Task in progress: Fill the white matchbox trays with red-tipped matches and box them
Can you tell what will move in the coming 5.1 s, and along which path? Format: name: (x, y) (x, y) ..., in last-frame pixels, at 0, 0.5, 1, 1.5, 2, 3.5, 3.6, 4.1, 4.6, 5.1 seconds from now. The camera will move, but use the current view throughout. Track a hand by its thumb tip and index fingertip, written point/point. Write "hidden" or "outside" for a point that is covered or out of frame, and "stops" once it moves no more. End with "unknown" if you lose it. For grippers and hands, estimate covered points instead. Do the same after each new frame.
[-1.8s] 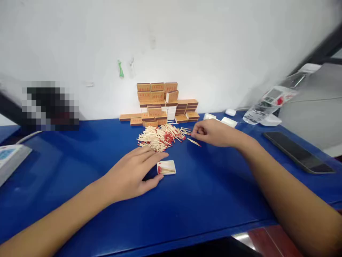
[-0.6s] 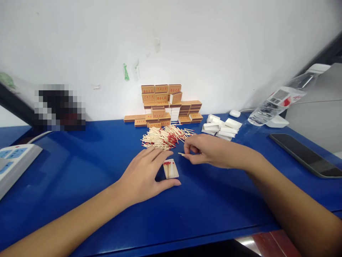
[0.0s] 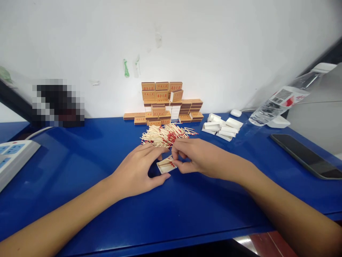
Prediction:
left hand: (169, 173)/(169, 156) (167, 173)/(170, 152) (165, 171)/(170, 147) (163, 171)/(172, 146) (162, 167)/(167, 144) (163, 171)/(170, 147) stops
right hand: (177, 164)/(180, 163) (167, 162)/(171, 164) (175, 165)/(177, 168) (171, 150)/(170, 152) (175, 149)/(177, 151) (196, 129)/(195, 128) (194, 132)/(193, 129) (194, 129)/(194, 132) (195, 129)/(195, 131) (190, 128)/(191, 130)

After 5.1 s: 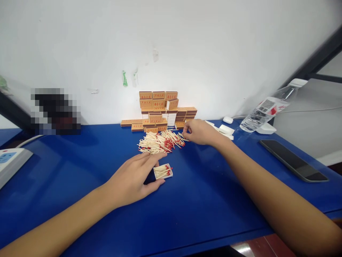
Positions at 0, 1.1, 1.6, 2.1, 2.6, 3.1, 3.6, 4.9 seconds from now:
small bunch of red-tipped matches: (183, 136) (187, 139) (187, 139) (180, 145) (165, 168) (172, 169) (165, 169) (163, 171)
left hand: (161, 178)/(168, 155) (161, 178)/(167, 156) (161, 177)/(167, 154) (158, 177)/(164, 151) (160, 176)/(164, 150) (162, 176)/(164, 164) (162, 176)/(158, 168) (161, 177)/(161, 166)
right hand: (186, 135)/(187, 137) (190, 141)/(190, 143) (191, 144)/(192, 144) (182, 147)/(183, 148) (168, 167)/(166, 165) (181, 170)/(180, 169) (168, 170)/(169, 170) (166, 173)/(165, 175)

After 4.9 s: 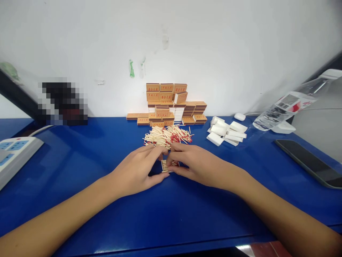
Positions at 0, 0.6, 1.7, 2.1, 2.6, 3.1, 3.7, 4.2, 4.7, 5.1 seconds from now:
red-tipped match: hidden hidden (190, 135) (190, 135) (191, 143) (172, 167) hidden hidden hidden hidden
red-tipped match: hidden hidden (190, 130) (190, 130) (190, 130) (190, 130) (190, 130) (191, 131) (174, 158) (170, 169)
left hand: (167, 172)/(166, 161) (166, 173)/(171, 154) (166, 173)/(171, 150) (167, 173)/(173, 150) (175, 189)/(176, 162) (173, 183)/(171, 156) (173, 178)/(176, 160) (172, 184)/(175, 165) (163, 180)/(168, 164) (170, 187)/(167, 166)
right hand: (171, 169)/(170, 171) (175, 172)/(173, 172) (175, 165)/(178, 167) (196, 134)/(194, 133) (196, 144)/(195, 145) (176, 169)/(179, 170) (196, 127)/(198, 133) (194, 132)/(196, 135) (181, 160)/(183, 163) (173, 172)/(177, 175)

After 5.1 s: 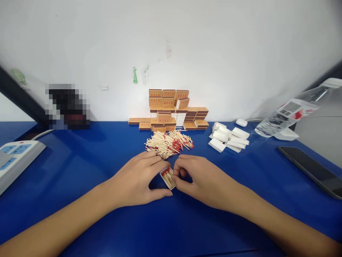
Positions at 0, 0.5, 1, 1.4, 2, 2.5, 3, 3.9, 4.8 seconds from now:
white matchbox tray: (169, 178) (172, 181) (173, 180) (174, 180) (175, 180) (172, 172) (169, 165) (167, 157) (173, 170)
red-tipped match: hidden hidden hidden hidden (189, 139) (182, 153) (170, 162) (170, 155) (174, 166)
left hand: (172, 194)/(169, 173) (171, 187)/(170, 172) (172, 193)/(167, 177) (171, 190)/(165, 178) (171, 190)/(166, 178) (172, 181)/(164, 172) (170, 172)/(158, 170) (168, 165)/(160, 160) (171, 177)/(167, 168)
right hand: (175, 178)/(180, 181) (175, 183)/(181, 187) (198, 136)/(203, 142) (188, 137)/(198, 139) (190, 141)/(201, 140) (178, 145)/(182, 155) (165, 153)/(168, 162) (170, 147)/(169, 155) (177, 162)/(176, 164)

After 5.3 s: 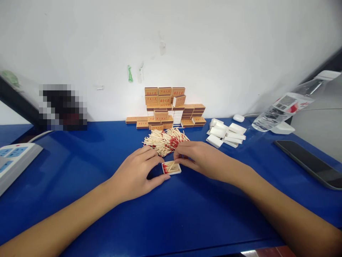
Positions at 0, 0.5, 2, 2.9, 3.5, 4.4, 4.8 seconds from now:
white matchbox tray: (172, 168) (171, 168) (174, 172) (173, 170) (170, 164) (175, 174) (175, 174)
red-tipped match: hidden hidden (187, 137) (183, 142) (170, 156) hidden hidden
left hand: (169, 175)/(164, 166) (169, 176)/(164, 167) (170, 178)/(167, 169) (170, 179)/(167, 169) (167, 170)/(164, 163) (170, 182)/(170, 170) (170, 184)/(171, 171)
right hand: (177, 160)/(179, 164) (173, 165)/(177, 169) (189, 137)/(196, 141) (181, 138)/(181, 140) (166, 148)/(166, 152) (192, 138)/(192, 140) (196, 145)/(198, 148)

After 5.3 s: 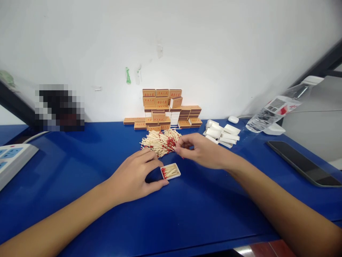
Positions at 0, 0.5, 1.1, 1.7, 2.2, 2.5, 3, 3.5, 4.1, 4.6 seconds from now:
red-tipped match: (175, 148) (167, 170) (169, 172) hidden hidden hidden hidden hidden hidden hidden
left hand: (167, 181)/(163, 171) (168, 184)/(159, 180) (163, 180)/(166, 162) (166, 180)/(168, 158) (166, 180)/(168, 160) (166, 180)/(167, 162) (166, 179)/(167, 162) (169, 183)/(167, 163) (168, 181)/(165, 169) (167, 180)/(164, 169)
right hand: (177, 151)/(180, 156) (168, 171)/(174, 175) (170, 175)/(172, 176) (165, 167)/(168, 170) (168, 173)/(170, 176) (173, 163)/(171, 166) (173, 167)/(172, 170) (192, 132)/(191, 135) (187, 136)/(191, 141) (191, 140)/(198, 143)

